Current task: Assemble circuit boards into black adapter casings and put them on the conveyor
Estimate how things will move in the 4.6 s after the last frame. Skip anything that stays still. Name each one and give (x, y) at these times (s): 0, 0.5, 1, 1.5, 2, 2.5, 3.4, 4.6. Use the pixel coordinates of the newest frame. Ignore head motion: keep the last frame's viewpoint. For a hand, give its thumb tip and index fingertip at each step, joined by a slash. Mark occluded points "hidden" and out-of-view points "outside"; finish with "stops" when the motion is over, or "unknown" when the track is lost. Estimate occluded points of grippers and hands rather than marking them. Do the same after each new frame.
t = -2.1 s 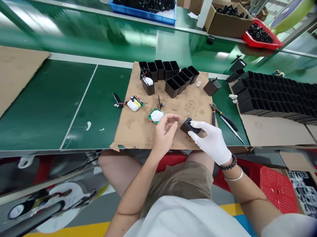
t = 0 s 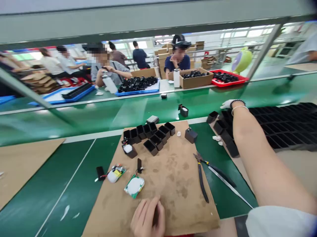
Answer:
green circuit board with wired black cover: hidden (207, 95) (171, 163) (178, 162) (164, 171) outside outside outside
open black adapter casing: (151, 147) (151, 147) (151, 147) (154, 180) (157, 197) (137, 228) outside outside
left hand: (155, 200)/(159, 199) (156, 198)/(163, 197) (134, 159)/(135, 151) (161, 186)/(154, 169) (168, 201)/(156, 184) outside/(137, 223) outside outside

